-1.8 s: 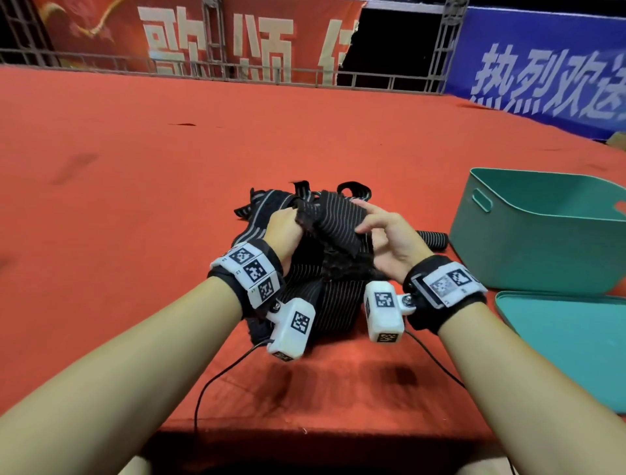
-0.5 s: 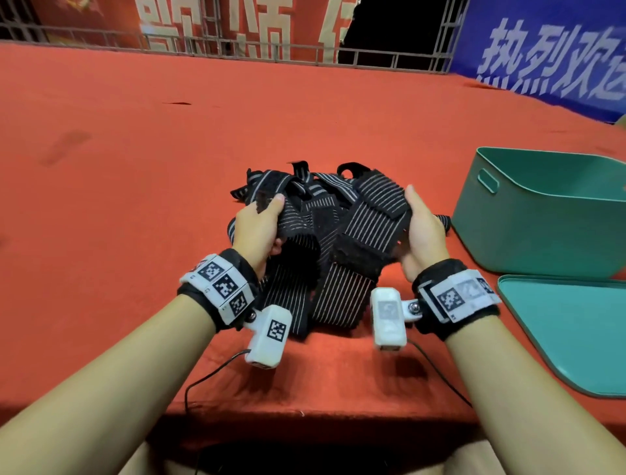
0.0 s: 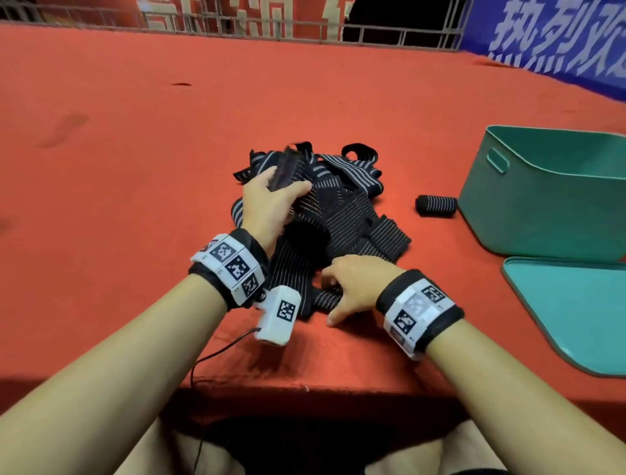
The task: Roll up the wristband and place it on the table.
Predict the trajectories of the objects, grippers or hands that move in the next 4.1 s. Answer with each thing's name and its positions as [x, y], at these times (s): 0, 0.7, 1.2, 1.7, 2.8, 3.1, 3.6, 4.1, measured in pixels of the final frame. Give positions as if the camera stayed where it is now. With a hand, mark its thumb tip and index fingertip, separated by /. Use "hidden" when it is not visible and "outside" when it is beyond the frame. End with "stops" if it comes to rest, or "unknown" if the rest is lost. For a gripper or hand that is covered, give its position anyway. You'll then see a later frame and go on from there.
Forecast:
black striped wristband: [305, 245] [332, 185] [344, 214] [343, 227] [336, 232] [336, 237] [337, 240] [335, 227]
left hand: [309, 185]/[297, 189] [320, 92]/[339, 105] [312, 160]/[330, 161] [333, 177]/[350, 178] [323, 184]/[337, 185] [326, 193]/[342, 197] [327, 190]/[342, 194] [322, 195]/[333, 194]
right hand: [326, 324]/[324, 287] [398, 125]/[388, 118] [376, 166]/[369, 165] [351, 190]/[357, 184] [345, 195]/[350, 197] [349, 206]/[348, 206] [346, 203]/[347, 196] [347, 200]/[343, 197]

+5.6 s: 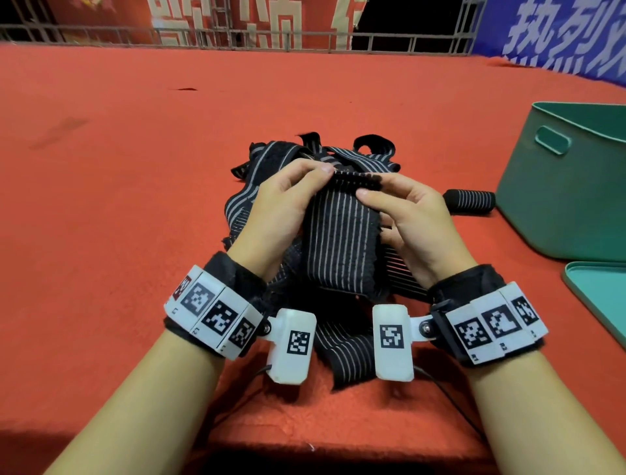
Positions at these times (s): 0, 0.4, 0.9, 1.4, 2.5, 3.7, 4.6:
black striped wristband: [342, 240] [348, 224] [344, 227] [345, 209] [342, 208] [315, 208] [350, 222]
left hand: [329, 170]/[339, 180] [326, 185]/[334, 169] [323, 160]/[338, 190] [329, 180]/[328, 173] [323, 168]/[333, 181] [278, 154]/[277, 138] [330, 170]/[340, 172]
right hand: [360, 195]/[356, 182] [365, 182]/[357, 181] [361, 195]/[359, 178] [362, 186]/[360, 173] [367, 177]/[362, 166] [333, 236]/[351, 234] [369, 180]/[369, 166]

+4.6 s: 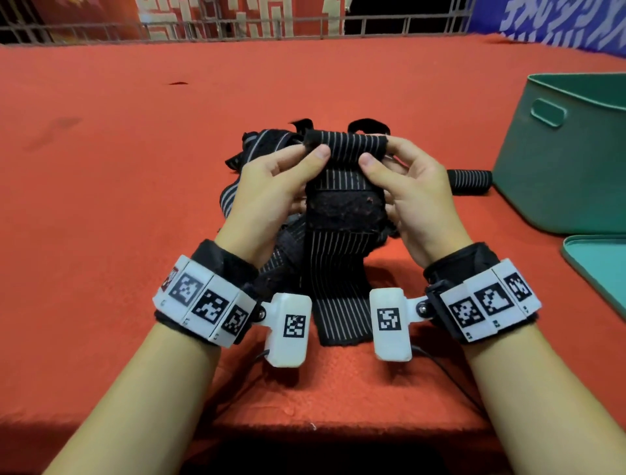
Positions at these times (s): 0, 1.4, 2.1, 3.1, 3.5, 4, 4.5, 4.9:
black striped wristband: [344, 206] [334, 212] [339, 209] [331, 217] [338, 215] [333, 212] [334, 212] [330, 216]
left hand: [321, 153]/[332, 155] [304, 158]/[304, 169] [318, 169]/[313, 162] [312, 172]/[311, 149] [317, 166]/[328, 172] [305, 168]/[299, 151] [310, 177]/[305, 150] [304, 158]/[327, 184]
right hand: [362, 162]/[361, 147] [363, 175]/[351, 145] [361, 169]/[368, 149] [354, 167]/[340, 168] [360, 163]/[344, 162] [347, 172]/[357, 147] [349, 180]/[357, 156] [349, 196]/[348, 168]

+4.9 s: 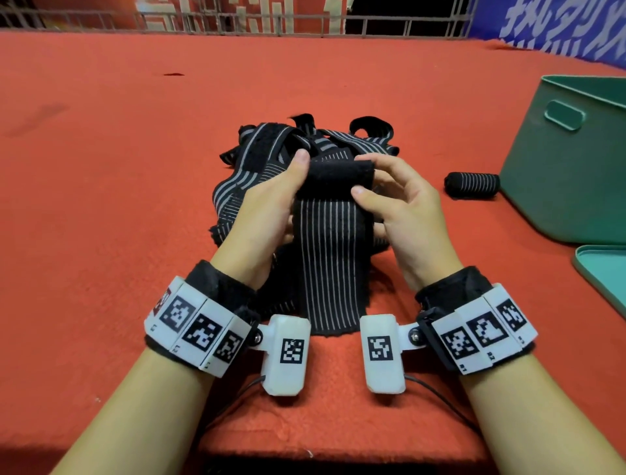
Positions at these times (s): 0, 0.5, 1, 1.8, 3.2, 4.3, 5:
black striped wristband: [334, 217] [337, 209] [336, 208] [345, 198] [332, 199] [344, 209] [339, 209]
left hand: [307, 152]/[331, 181] [320, 182]/[318, 146] [316, 176]/[338, 168] [326, 160]/[327, 163] [329, 180]/[326, 176] [327, 169]/[344, 197] [322, 166]/[342, 193]
right hand: [354, 196]/[355, 165] [359, 179]/[358, 164] [354, 187]/[358, 154] [340, 208]/[349, 158] [342, 199]/[346, 163] [351, 215]/[350, 179] [354, 213]/[350, 180]

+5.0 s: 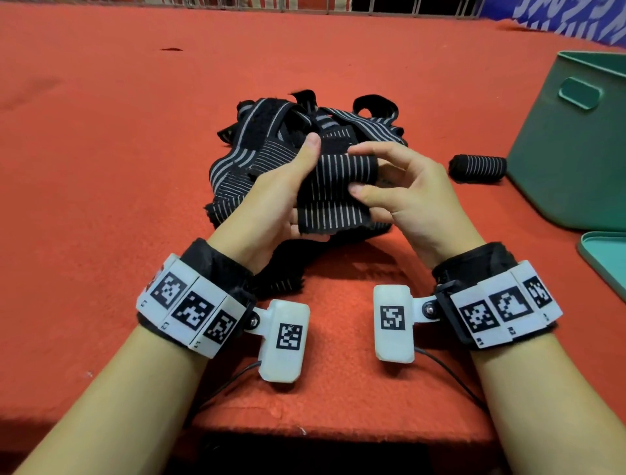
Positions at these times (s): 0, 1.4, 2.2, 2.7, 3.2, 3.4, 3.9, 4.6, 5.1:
black striped wristband: [337, 184] [494, 171] [493, 179] [492, 185] stops
black striped wristband: hidden [316, 195] [316, 195] [316, 195] [342, 105] [333, 97] [281, 143] [359, 96] [366, 138]
left hand: [322, 140]/[343, 171] [481, 170]/[464, 170] [449, 147]/[454, 142] [274, 131]/[278, 136] [357, 127]/[348, 97] [328, 73]/[326, 65] [243, 59]/[243, 58] [294, 48]/[284, 87] [320, 97]/[336, 109]
right hand: [354, 192]/[351, 157] [507, 170]/[518, 170] [454, 175]/[500, 152] [346, 211]/[333, 169] [334, 26]/[335, 8] outside [340, 188]/[359, 145] [446, 27]/[445, 32] [422, 112]/[409, 100]

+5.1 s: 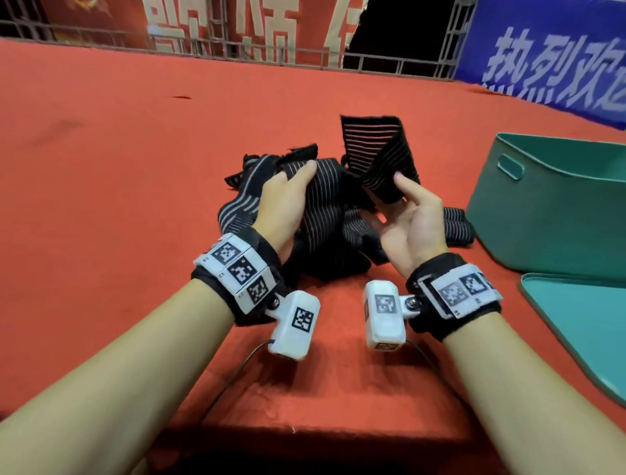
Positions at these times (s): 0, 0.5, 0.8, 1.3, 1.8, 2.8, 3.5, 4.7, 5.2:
black striped wristband: [347, 196] [321, 216] [319, 240] [333, 237] [320, 237] [332, 242] [329, 233] [328, 235] [327, 237]
left hand: [313, 167]/[325, 174] [316, 191]/[322, 188] [316, 213]/[315, 206] [324, 185]/[335, 202] [318, 234]/[307, 229] [330, 220]/[335, 220] [321, 236]/[321, 220] [320, 211]/[320, 203] [310, 199]/[324, 193]
right hand: [388, 180]/[379, 171] [360, 206]/[343, 187] [348, 210]/[329, 243] [352, 224]/[353, 213] [334, 231]/[348, 201] [356, 214]/[352, 207] [354, 202]/[351, 203] [344, 217]/[357, 207] [333, 204]/[334, 198]

